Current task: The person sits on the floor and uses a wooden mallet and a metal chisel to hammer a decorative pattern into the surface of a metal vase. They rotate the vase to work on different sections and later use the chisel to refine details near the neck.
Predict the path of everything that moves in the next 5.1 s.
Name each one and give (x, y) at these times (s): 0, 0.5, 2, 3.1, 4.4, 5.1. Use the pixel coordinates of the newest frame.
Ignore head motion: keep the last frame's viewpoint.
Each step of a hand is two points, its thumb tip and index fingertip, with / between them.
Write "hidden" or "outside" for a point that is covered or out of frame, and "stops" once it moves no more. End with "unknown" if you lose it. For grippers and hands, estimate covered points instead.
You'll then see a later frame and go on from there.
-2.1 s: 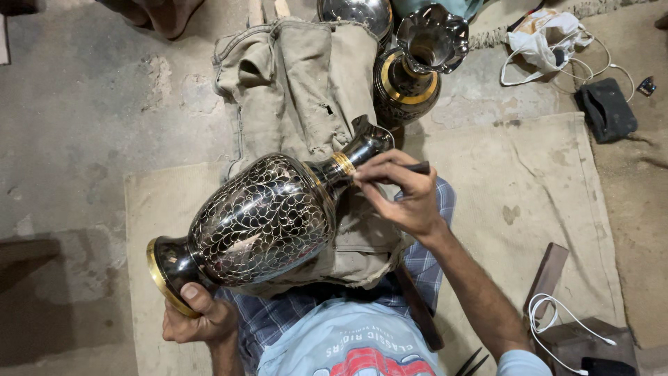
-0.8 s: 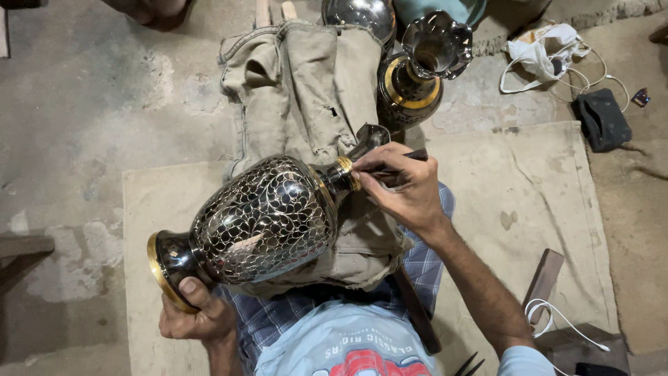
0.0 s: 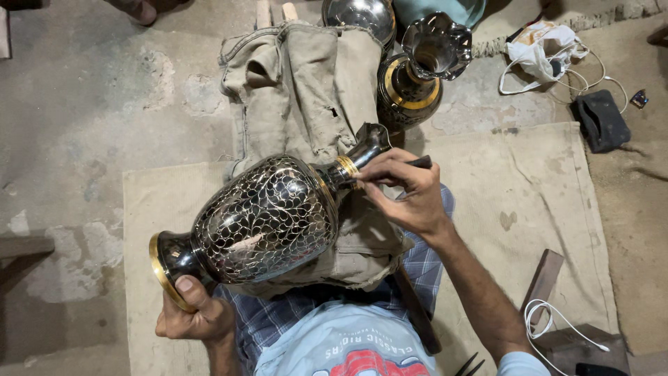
dark metal chisel: (397, 168) (406, 181) (402, 169) (403, 179) (403, 175) (405, 168)
left hand: (182, 275)/(181, 251) (175, 245)/(181, 234) (178, 248)/(179, 235) (176, 246)/(181, 232) (178, 236)/(182, 230) (184, 259)/(187, 248)

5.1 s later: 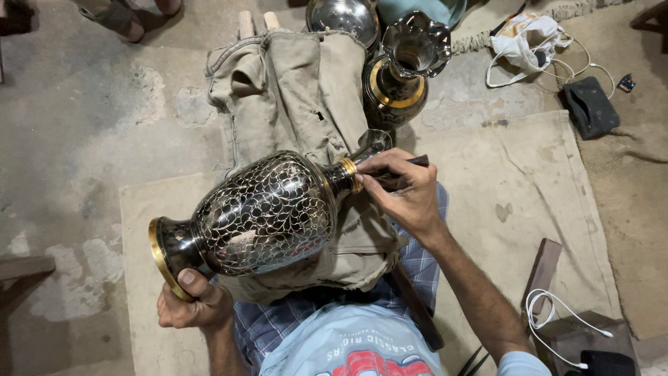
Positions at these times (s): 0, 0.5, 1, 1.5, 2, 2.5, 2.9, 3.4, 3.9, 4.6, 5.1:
dark metal chisel: (396, 166) (396, 171) (391, 170) (391, 165) (391, 165) (392, 170) (394, 177) (395, 182) (393, 173) stops
left hand: (183, 269)/(186, 259) (183, 268)/(189, 259) (174, 259)/(177, 244) (181, 259)/(176, 243) (174, 256)/(178, 244) (177, 256)/(180, 243) (173, 253)/(180, 240) (172, 250)/(178, 237) (177, 255)/(183, 245) (182, 264)/(187, 246) (180, 265)/(184, 247)
right hand: (362, 177)/(363, 169) (364, 181)/(362, 175) (356, 179)/(355, 171) (356, 176)/(356, 169) (357, 177)/(357, 169) (361, 179)/(358, 173) (360, 186)/(358, 179) (358, 191)/(358, 187) (360, 183)/(361, 175) stops

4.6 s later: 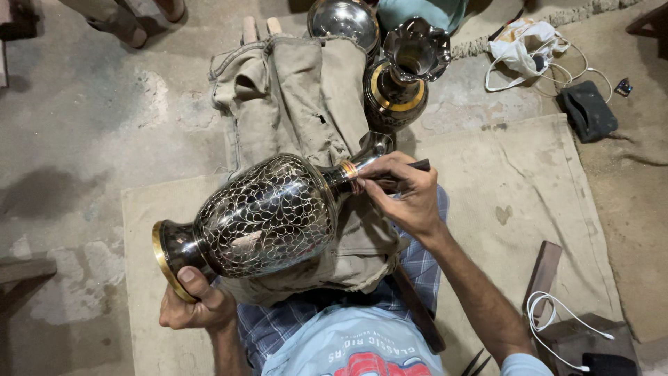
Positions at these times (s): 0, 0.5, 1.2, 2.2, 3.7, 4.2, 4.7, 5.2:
right hand: (363, 181)/(363, 173) (363, 186)/(360, 177) (363, 190)/(362, 184) (364, 184)/(364, 177) (352, 180)/(350, 171) (355, 181)/(352, 173) (356, 181)/(354, 174) (358, 192)/(353, 186)

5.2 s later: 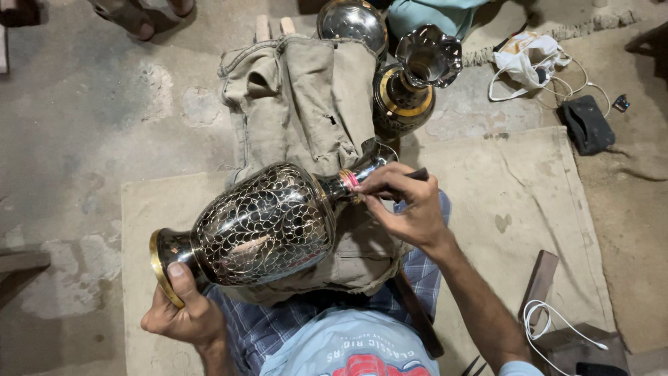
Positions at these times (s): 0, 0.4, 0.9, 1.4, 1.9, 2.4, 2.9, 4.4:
left hand: (176, 261)/(182, 247) (176, 261)/(184, 247) (173, 260)/(181, 245) (194, 276)/(185, 264) (183, 274)/(187, 262) (183, 274)/(190, 263) (179, 273)/(185, 262) (193, 279)/(188, 270)

